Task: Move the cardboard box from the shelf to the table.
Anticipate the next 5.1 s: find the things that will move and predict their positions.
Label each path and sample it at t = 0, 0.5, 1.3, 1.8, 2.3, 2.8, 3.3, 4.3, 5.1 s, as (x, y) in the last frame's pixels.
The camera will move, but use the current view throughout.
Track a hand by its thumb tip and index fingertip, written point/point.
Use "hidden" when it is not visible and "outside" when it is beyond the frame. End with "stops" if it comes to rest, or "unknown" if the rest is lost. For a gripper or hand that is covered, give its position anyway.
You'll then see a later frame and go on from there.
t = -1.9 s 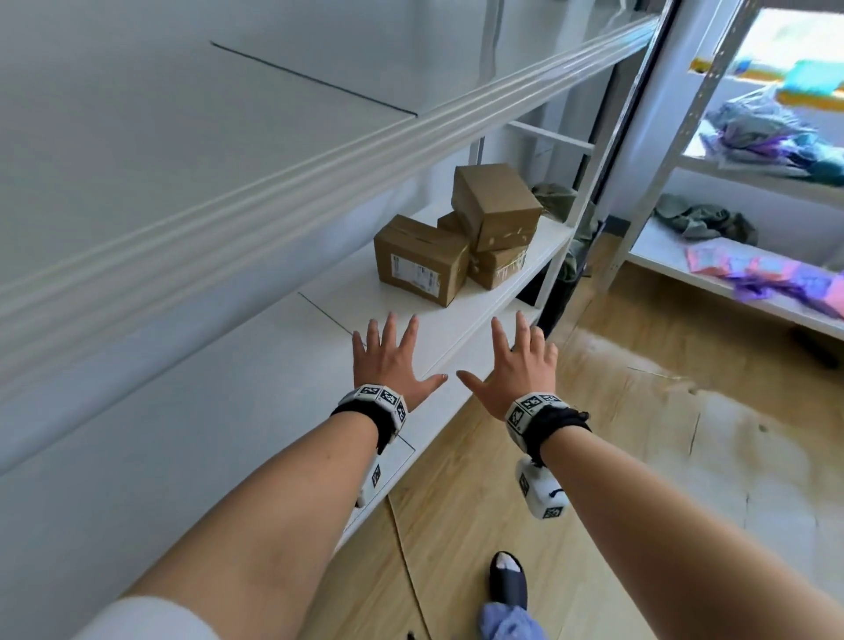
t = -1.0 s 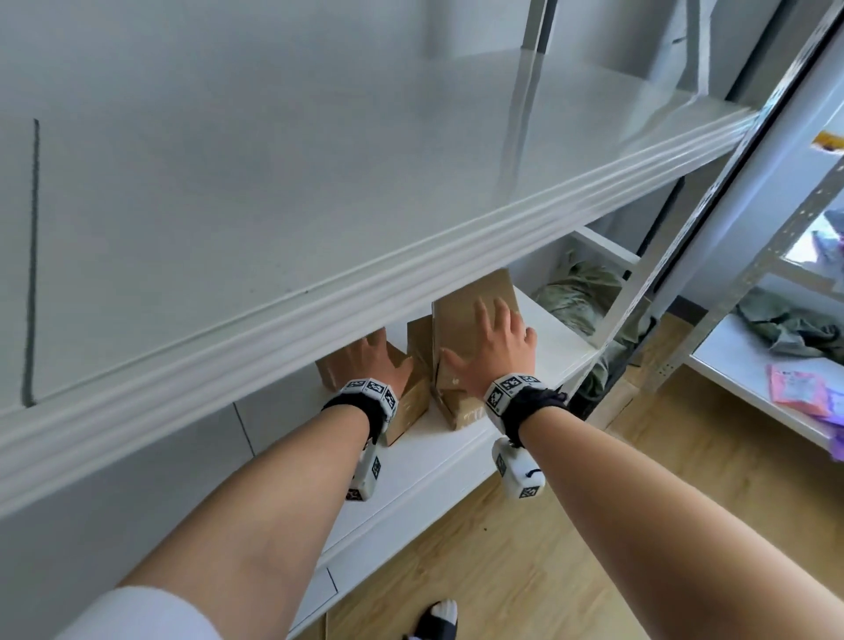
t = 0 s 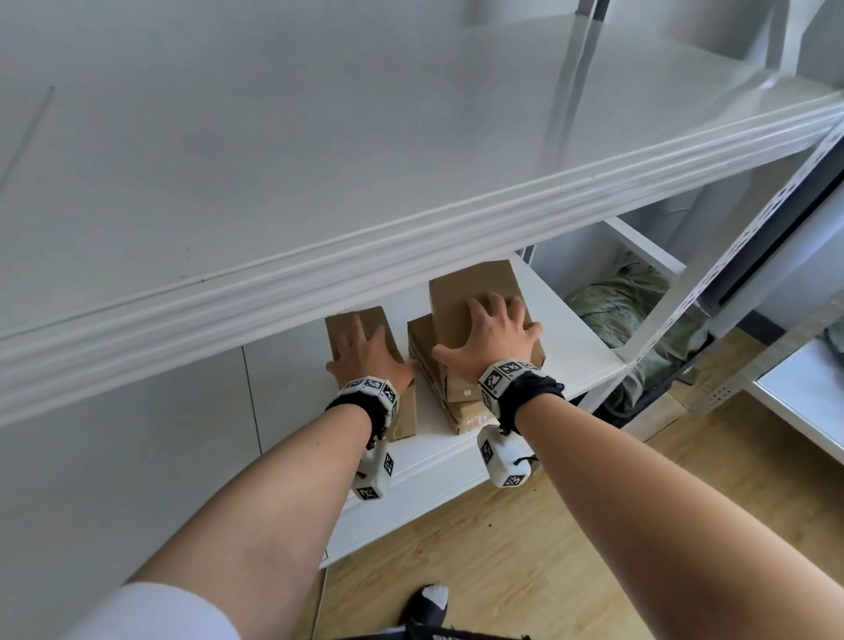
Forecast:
narrow taped cardboard box with label: (371, 366) (323, 398) outside outside outside outside outside outside outside
wide cardboard box with label: (483, 326) (446, 344) (64, 573) outside outside outside outside outside outside
left hand: (420, 364)/(383, 327) (379, 405)/(337, 363) outside outside outside outside unknown
right hand: (436, 349)/(468, 307) (396, 396)/(420, 335) outside outside outside outside unknown

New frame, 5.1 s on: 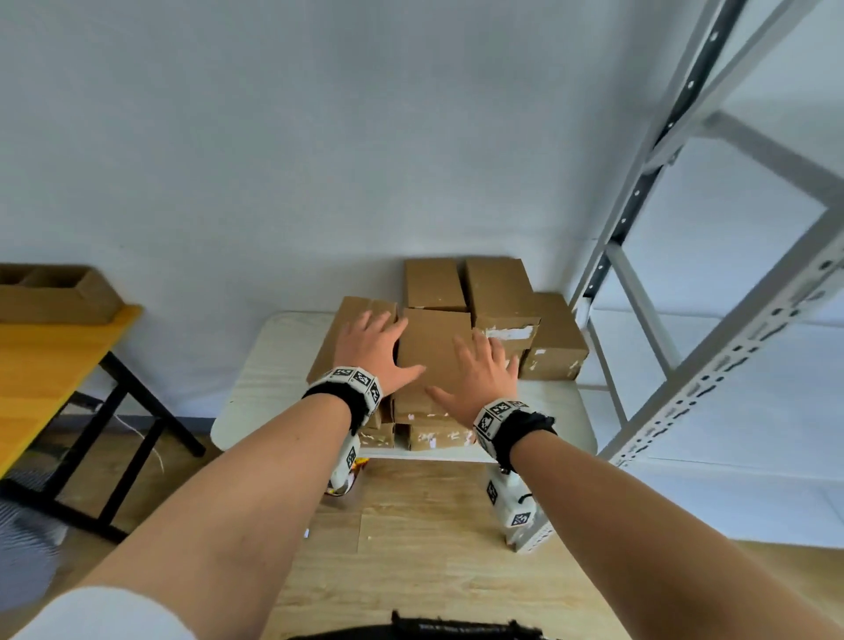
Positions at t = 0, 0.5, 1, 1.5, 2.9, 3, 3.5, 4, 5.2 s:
left hand: (427, 366)/(404, 315) (619, 481)/(571, 407) outside/(822, 481) outside outside outside outside outside outside
right hand: (428, 384)/(457, 332) (623, 503)/(647, 434) outside outside outside outside outside outside outside

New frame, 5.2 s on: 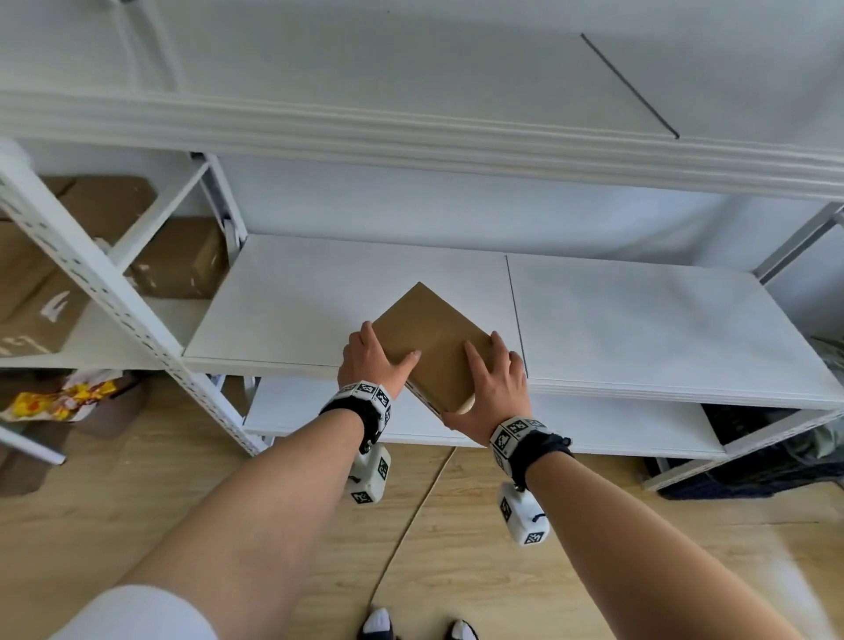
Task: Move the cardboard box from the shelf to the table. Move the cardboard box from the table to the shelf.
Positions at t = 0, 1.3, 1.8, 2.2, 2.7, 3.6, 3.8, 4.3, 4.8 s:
flat cardboard box with torn label: (434, 347) (45, 396) outside outside (15, 271) (4, 285) outside stops
left hand: (416, 350)/(367, 324) (57, 379)/(23, 368) outside (17, 335)/outside (50, 311)/(57, 289) (49, 329)/(38, 299) (28, 301)/(19, 270) outside outside
right hand: (443, 417)/(469, 347) (66, 472)/(102, 377) outside/(1, 354) outside/(47, 310) (19, 335)/(79, 290) (61, 344)/(114, 308) (33, 315)/(87, 281) outside outside

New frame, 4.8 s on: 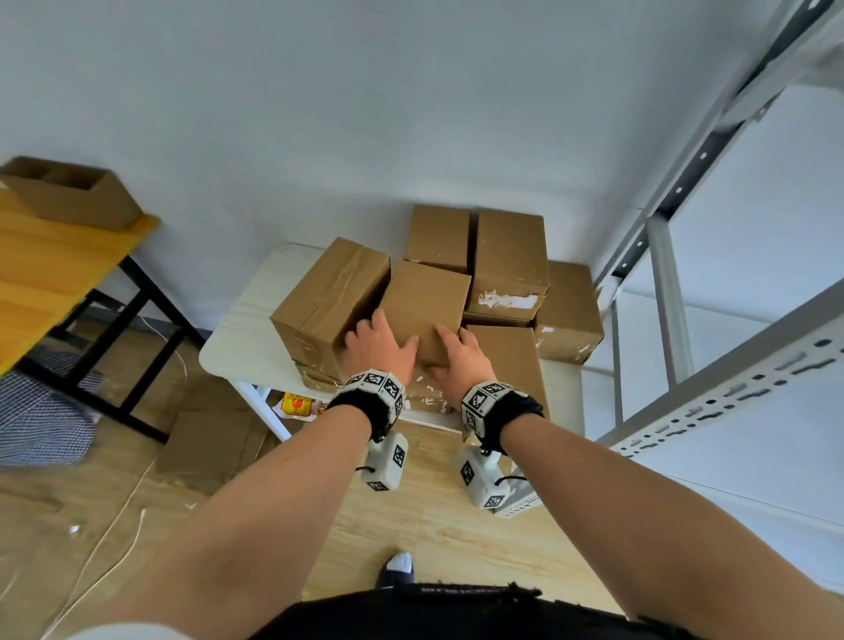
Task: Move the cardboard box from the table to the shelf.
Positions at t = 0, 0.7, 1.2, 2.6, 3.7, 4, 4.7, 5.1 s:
narrow taped cardboard box with label: (328, 305) (328, 305) (328, 305) (341, 244) (366, 230) (368, 206) (316, 206) (326, 266)
wide cardboard box with label: (422, 317) (453, 302) (451, 321) (449, 320) (435, 339) (435, 339) (444, 329) (451, 309)
left hand: (414, 335)/(379, 312) (432, 276)/(405, 263) (433, 285)/(401, 267) (350, 303)/(278, 241) (303, 229)/(299, 242) (309, 211)/(261, 222) (268, 189)/(220, 194) (312, 246)/(257, 220)
right hand: (429, 367)/(440, 323) (495, 269)/(514, 250) (479, 293)/(495, 270) (385, 280)/(397, 250) (432, 197)/(448, 230) (442, 198)/(454, 222) (427, 337)/(432, 246) (452, 322)/(450, 243)

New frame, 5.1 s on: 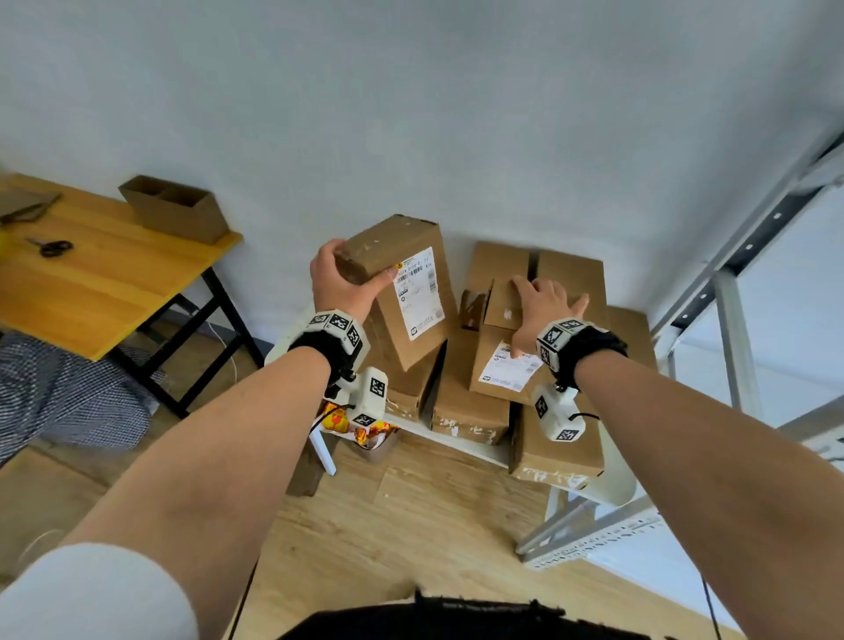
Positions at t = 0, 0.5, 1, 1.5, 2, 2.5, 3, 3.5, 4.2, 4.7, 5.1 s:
narrow taped cardboard box with label: (398, 290) (437, 318) (502, 459) outside outside outside outside outside outside outside outside
wide cardboard box with label: (514, 340) (527, 342) (608, 495) outside outside outside outside outside outside outside outside
left hand: (394, 271)/(348, 244) (440, 306)/(407, 266) (498, 431)/(456, 364) outside/(626, 588) outside outside outside outside outside outside outside
right hand: (513, 354)/(516, 279) (525, 357)/(530, 282) (588, 501)/(603, 390) outside/(827, 628) outside outside outside outside outside outside outside

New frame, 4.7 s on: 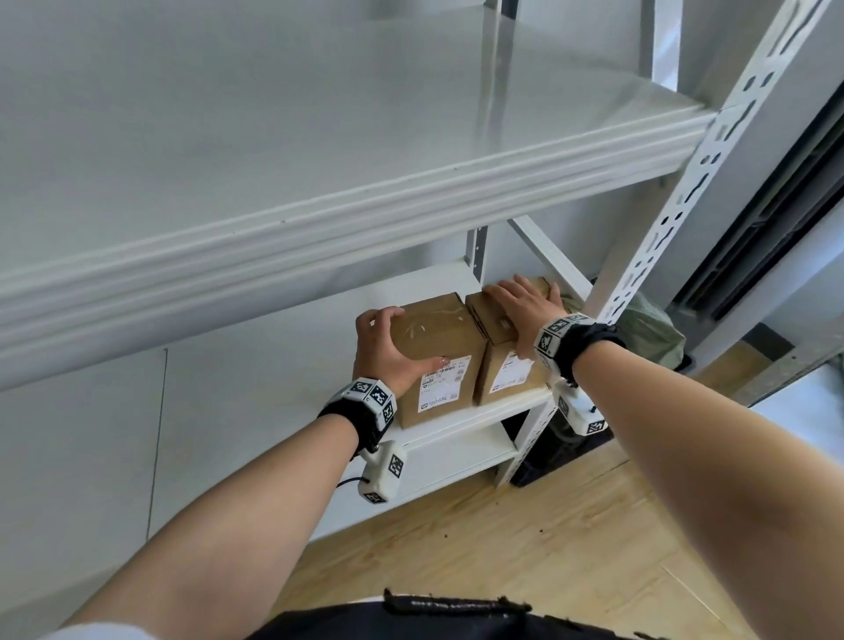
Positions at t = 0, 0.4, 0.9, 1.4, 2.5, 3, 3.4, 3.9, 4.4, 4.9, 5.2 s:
narrow taped cardboard box with label: (435, 356) (440, 359) (433, 364) (420, 378) hidden hidden hidden hidden hidden hidden hidden
left hand: (444, 364)/(406, 315) (448, 373)/(405, 311) (431, 383)/(373, 317) (307, 454)/(258, 386) outside outside outside outside outside outside outside
right hand: (522, 347)/(488, 286) (520, 348)/(483, 284) (501, 358)/(461, 290) (378, 415)/(354, 339) outside outside outside outside outside outside outside

